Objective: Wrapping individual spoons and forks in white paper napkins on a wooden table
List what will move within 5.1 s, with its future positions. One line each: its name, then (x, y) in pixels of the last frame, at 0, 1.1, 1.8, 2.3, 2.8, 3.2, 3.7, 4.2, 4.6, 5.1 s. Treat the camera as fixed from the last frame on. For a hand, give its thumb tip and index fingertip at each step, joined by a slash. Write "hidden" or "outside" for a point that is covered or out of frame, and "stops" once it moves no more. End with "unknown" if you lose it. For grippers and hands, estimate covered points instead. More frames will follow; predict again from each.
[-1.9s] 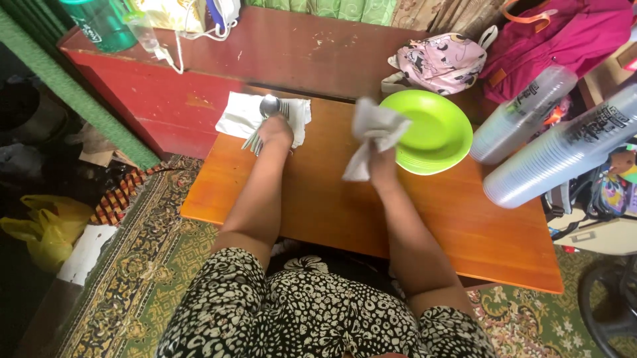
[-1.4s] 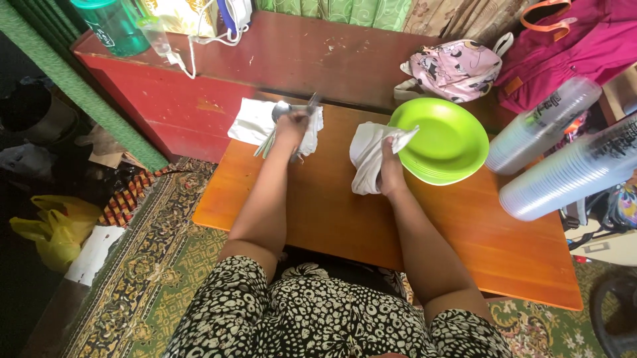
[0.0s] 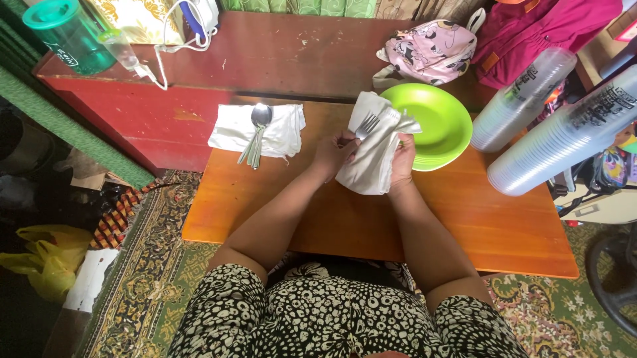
white wiping cloth: (376, 145) (379, 141) (370, 147) (369, 146) (367, 146) (369, 148) (370, 138) (395, 128) (383, 133) (403, 130)
metal fork: (356, 137) (357, 137) (353, 138) (350, 139) (353, 132) (349, 132) (358, 135) (367, 138) (366, 145) (374, 142)
left hand: (359, 141)/(355, 139) (357, 140)/(354, 141) (353, 138)/(355, 143) (352, 141)/(351, 141) (365, 147)/(358, 140) (357, 138)/(356, 137) (356, 148)/(351, 140) (356, 146)/(357, 145) (365, 143)/(362, 155) (361, 147)/(354, 159)
right hand: (385, 135)/(367, 121) (385, 122)/(380, 118) (373, 129)/(365, 134) (366, 130)/(359, 128) (364, 127)/(360, 140) (377, 130)/(371, 136) (369, 133)/(366, 131) (383, 123)/(400, 116) (373, 125)/(384, 116) (396, 119)/(417, 111)

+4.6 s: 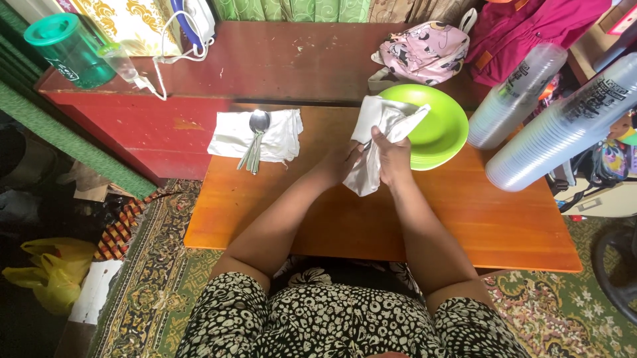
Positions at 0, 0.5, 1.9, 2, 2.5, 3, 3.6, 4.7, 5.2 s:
white wiping cloth: (378, 135) (398, 132) (388, 139) (376, 146) (412, 130) (378, 141) (388, 138) (383, 142) (382, 142)
metal fork: (362, 148) (370, 145) (368, 144) (363, 147) (375, 139) (364, 142) (369, 147) (365, 145) (365, 142)
right hand: (369, 129)/(379, 118) (391, 121)/(411, 113) (376, 124)/(392, 118) (364, 131)/(377, 123) (409, 114)/(429, 111) (388, 136)/(387, 134) (386, 123)/(395, 117) (377, 125)/(387, 122) (379, 125)/(389, 121)

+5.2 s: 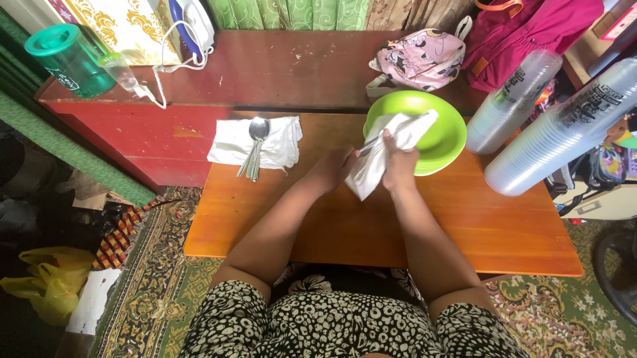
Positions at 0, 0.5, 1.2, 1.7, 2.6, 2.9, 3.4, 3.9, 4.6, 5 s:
white wiping cloth: (383, 147) (390, 144) (383, 146) (387, 144) (365, 165) (362, 170) (359, 173) (358, 174) (361, 173) (352, 171)
metal fork: (366, 148) (369, 147) (367, 149) (381, 141) (350, 139) (339, 139) (340, 140) (334, 139) (344, 143) (330, 125)
left hand: (356, 151)/(351, 165) (356, 153)/(349, 167) (358, 155)/(354, 163) (365, 160)/(362, 171) (344, 132)/(344, 131) (336, 129)/(341, 132) (335, 127)/(334, 128) (320, 125)/(321, 123) (342, 135)/(341, 138) (327, 131)/(327, 121)
right hand: (380, 131)/(390, 127) (387, 127)/(399, 126) (377, 135)/(387, 132) (380, 131)/(388, 130) (355, 151)/(360, 148) (347, 158)/(350, 152) (343, 163)/(346, 156) (341, 164)/(343, 157) (347, 162)/(349, 155) (342, 157)/(344, 147)

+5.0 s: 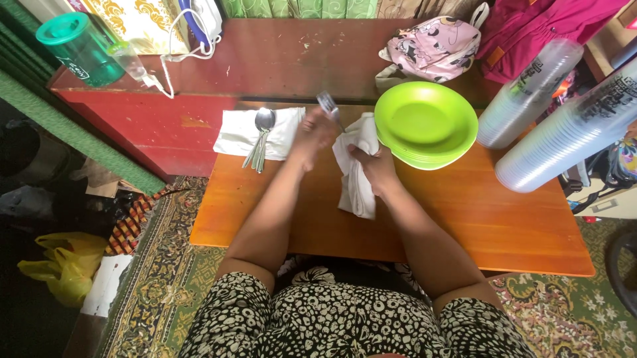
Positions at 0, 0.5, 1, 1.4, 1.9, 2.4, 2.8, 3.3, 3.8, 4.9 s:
white wiping cloth: (356, 164) (349, 173) (351, 173) (348, 174) (362, 154) (379, 146) (393, 141) (391, 143) (393, 141) (401, 138)
metal fork: (334, 116) (286, 111) (282, 138) stops
metal spoon: (260, 136) (260, 136) (258, 133) (257, 131) (321, 110) (360, 145) (361, 147) (362, 145) (368, 147) (371, 144)
left hand: (332, 123)/(332, 112) (286, 109)/(288, 102) (274, 126)/(260, 125) (256, 133)/(251, 135) (321, 120)/(327, 115) (364, 151)/(365, 147) (361, 150)/(362, 147) (363, 151)/(363, 149) (371, 152)/(366, 166) (362, 148)/(353, 160)
right hand: (347, 149)/(349, 140) (340, 161)/(342, 155) (340, 162)/(342, 157) (338, 162)/(340, 156) (366, 137)/(367, 134) (365, 138)/(377, 131) (383, 132)/(396, 125) (378, 135)/(392, 127) (381, 126)/(395, 122) (393, 122)/(410, 119)

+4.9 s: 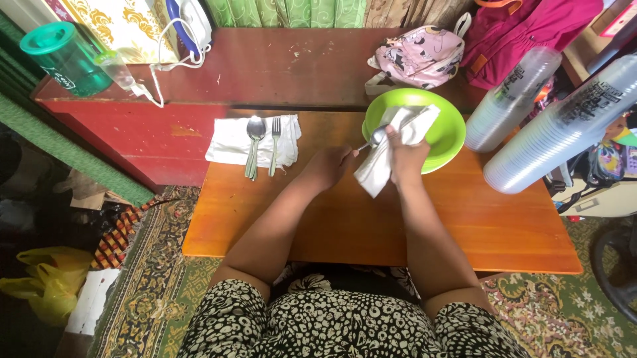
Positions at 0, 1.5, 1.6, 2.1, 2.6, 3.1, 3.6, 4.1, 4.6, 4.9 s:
right hand: (383, 127)/(400, 123) (392, 135)/(397, 128) (393, 137)/(397, 131) (391, 139)/(395, 132) (390, 137)/(395, 130) (381, 137)/(388, 128) (389, 136)/(394, 128) (392, 131)/(394, 126) (396, 132)/(402, 124) (377, 135)/(386, 128)

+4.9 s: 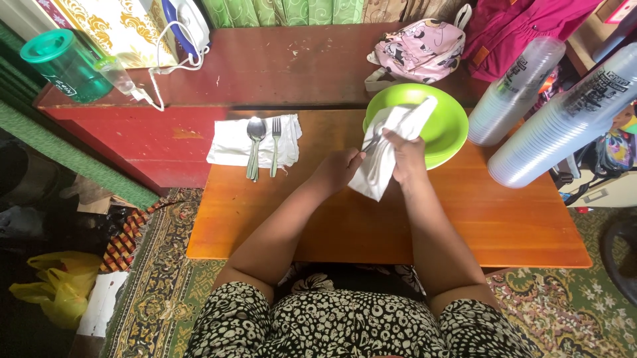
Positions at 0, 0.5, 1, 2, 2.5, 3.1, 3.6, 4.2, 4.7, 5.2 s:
white wiping cloth: (386, 144) (382, 145) (396, 136) (368, 155) (366, 156) (368, 154) (381, 145) (384, 141) (388, 144) (378, 151)
metal spoon: (367, 147) (365, 150) (366, 151) (232, 144) (238, 146) stops
metal spoon: (254, 145) (254, 145) (254, 145) (254, 145) (255, 143) (252, 118) (356, 151) (359, 144) (362, 150) (359, 154)
left hand: (360, 154)/(353, 167) (362, 155)/(354, 170) (366, 157)/(357, 170) (241, 150)/(227, 153) (254, 153)/(240, 149) (257, 121)/(255, 129) (361, 150)/(360, 148) (355, 150)/(357, 146) (356, 155)/(360, 150) (360, 157)/(363, 159)
right hand: (378, 132)/(387, 124) (365, 132)/(381, 124) (391, 120)/(408, 115) (353, 145)/(368, 135) (349, 146)/(364, 136) (363, 140)/(373, 133) (387, 133)/(382, 127) (391, 129)/(397, 125) (391, 131)/(401, 124) (369, 140)/(382, 128)

